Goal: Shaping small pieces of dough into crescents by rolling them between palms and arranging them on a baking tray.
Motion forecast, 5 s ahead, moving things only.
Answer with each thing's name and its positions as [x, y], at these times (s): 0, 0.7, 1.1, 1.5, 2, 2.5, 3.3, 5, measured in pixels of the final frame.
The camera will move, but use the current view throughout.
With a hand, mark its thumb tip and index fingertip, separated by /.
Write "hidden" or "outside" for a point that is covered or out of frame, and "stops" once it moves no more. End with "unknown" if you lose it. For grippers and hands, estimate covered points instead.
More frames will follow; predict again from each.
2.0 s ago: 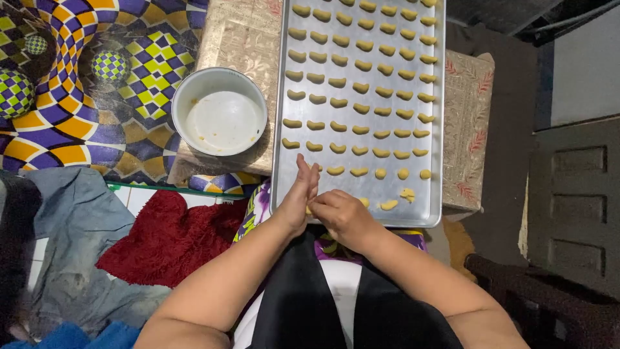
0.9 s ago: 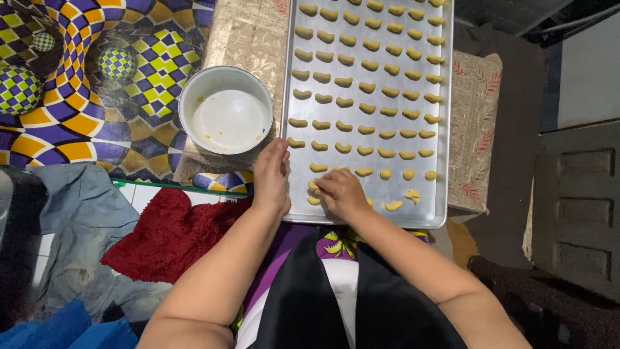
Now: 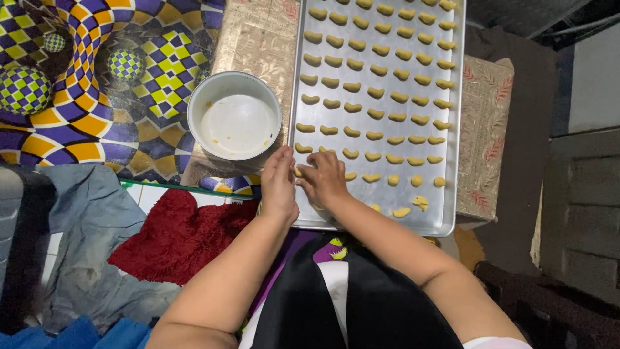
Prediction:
left hand: [288, 152]/[285, 144] [293, 152]/[290, 146] [293, 151]/[292, 146] [297, 153]/[297, 148] [296, 155]/[297, 150] [300, 157]/[301, 154] [339, 190]/[348, 199] [346, 180]/[383, 197]
right hand: [297, 182]/[300, 171] [339, 186]/[339, 179] [331, 211]/[331, 203] [321, 208]/[322, 201] [349, 196]/[349, 184] [365, 215]/[365, 204] [342, 228]/[340, 223] [347, 259]/[374, 195]

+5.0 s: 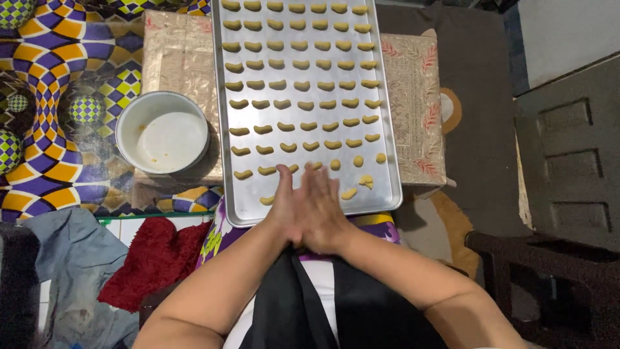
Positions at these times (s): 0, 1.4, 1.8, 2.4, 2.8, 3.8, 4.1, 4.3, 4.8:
left hand: [274, 162]/[324, 173] [296, 202]/[321, 173] [295, 179]/[315, 165] [260, 162]/[313, 162] [257, 168]/[309, 167] [272, 178]/[308, 164] [263, 169]/[319, 174] [258, 215]/[286, 174] [254, 169]/[302, 166]
right hand: [291, 235]/[306, 171] [282, 206]/[305, 160] [273, 230]/[295, 169] [279, 223]/[294, 175] [280, 220]/[299, 167] [275, 208]/[301, 158] [286, 203]/[308, 153] [275, 229]/[292, 167] [274, 236]/[287, 174]

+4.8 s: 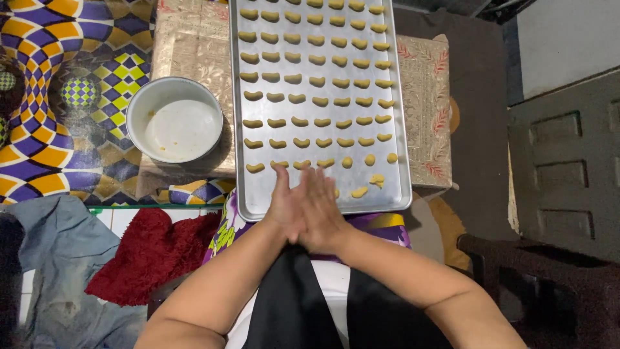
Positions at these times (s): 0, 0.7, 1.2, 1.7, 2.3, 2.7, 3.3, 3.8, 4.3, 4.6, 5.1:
left hand: [270, 167]/[315, 166] [290, 162]/[318, 149] [279, 162]/[316, 159] [270, 157]/[319, 155] [287, 170]/[325, 170] [282, 164]/[321, 161] [272, 169]/[316, 161] [276, 173]/[322, 171] [277, 173]/[324, 174] [276, 172]/[324, 174] [266, 168]/[320, 166]
right hand: [287, 236]/[304, 174] [282, 232]/[310, 166] [295, 207]/[329, 148] [294, 226]/[315, 164] [297, 205]/[323, 151] [302, 189]/[329, 146] [296, 245]/[310, 170] [302, 218]/[324, 155] [305, 178]/[334, 142] [301, 209]/[325, 152] [310, 191]/[332, 143]

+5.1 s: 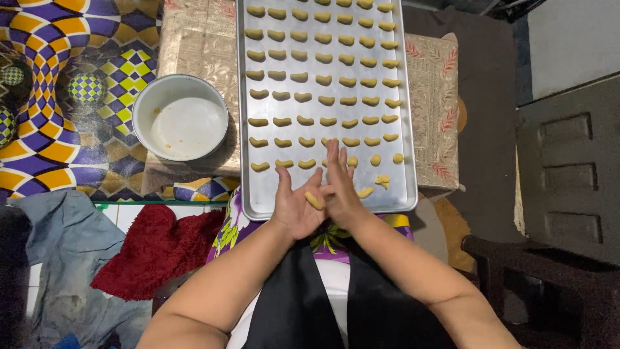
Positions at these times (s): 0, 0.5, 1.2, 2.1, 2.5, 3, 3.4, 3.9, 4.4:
yellow dough piece: [314, 201] [311, 199] [315, 198] [312, 191] [311, 188] [311, 188] [308, 189] [307, 198] [316, 209]
left hand: [269, 167]/[323, 165] [274, 167]/[307, 165] [301, 169]/[288, 165] [284, 198]/[282, 194] [285, 198]/[282, 193] [290, 200]/[289, 186] [297, 167]/[291, 160] [288, 168]/[328, 175] [272, 158]/[324, 162]
right hand: [313, 191]/[335, 142] [309, 208]/[309, 194] [322, 199]/[317, 197] [303, 192]/[302, 183] [334, 188]/[339, 174] [324, 193]/[323, 182] [313, 197]/[311, 184] [310, 195]/[305, 186] [297, 216]/[313, 161]

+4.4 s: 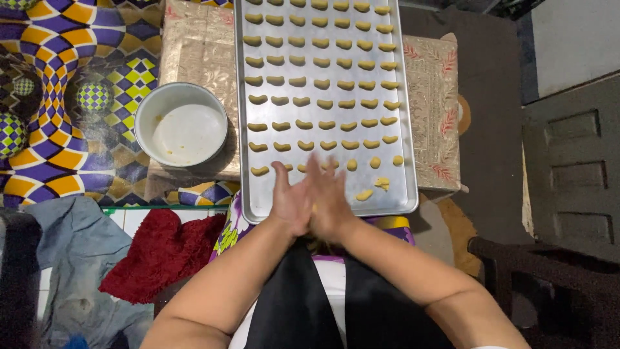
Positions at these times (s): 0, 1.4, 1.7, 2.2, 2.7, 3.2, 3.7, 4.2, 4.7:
yellow dough piece: [314, 208] hidden [314, 198] [308, 198] [302, 198] [302, 197] [306, 190] [309, 185] [302, 187]
left hand: [270, 159]/[322, 162] [278, 162]/[317, 148] [272, 160]/[314, 147] [275, 195]/[315, 149] [266, 170]/[319, 150] [254, 169]/[308, 159] [300, 166]/[290, 160] [260, 160]/[255, 156] [287, 188]/[282, 174]
right hand: [295, 216]/[310, 161] [294, 230]/[315, 161] [304, 210]/[328, 145] [296, 207]/[325, 149] [295, 213]/[319, 147] [300, 208]/[304, 191] [302, 202]/[302, 206] [316, 187]/[315, 184] [310, 193]/[308, 186]

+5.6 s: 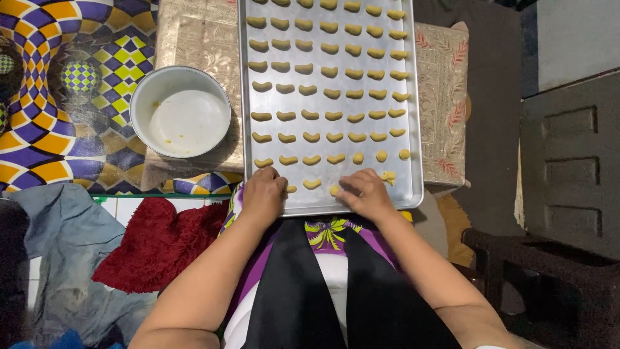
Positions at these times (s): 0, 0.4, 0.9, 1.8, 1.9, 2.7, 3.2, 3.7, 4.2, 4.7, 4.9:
small yellow dough ball: [334, 190] [334, 185] hidden hidden hidden hidden hidden hidden hidden hidden [298, 198]
left hand: [285, 194]/[282, 190] [301, 177]/[296, 166] [302, 152]/[348, 159] [313, 215]/[333, 168] [297, 158]/[345, 169] [292, 160]/[337, 157] [294, 164]/[348, 182] [270, 198]/[316, 184] [272, 172]/[321, 181] [263, 159]/[317, 164] [251, 162]/[318, 169]
right hand: [337, 193]/[341, 181] [335, 191]/[335, 176] [324, 186]/[332, 151] [310, 237]/[337, 169] [311, 241]/[333, 173] [305, 249]/[327, 176] [308, 204]/[338, 148] [280, 216]/[304, 153] [272, 243]/[282, 177] [271, 246]/[279, 172] [277, 212]/[291, 145]

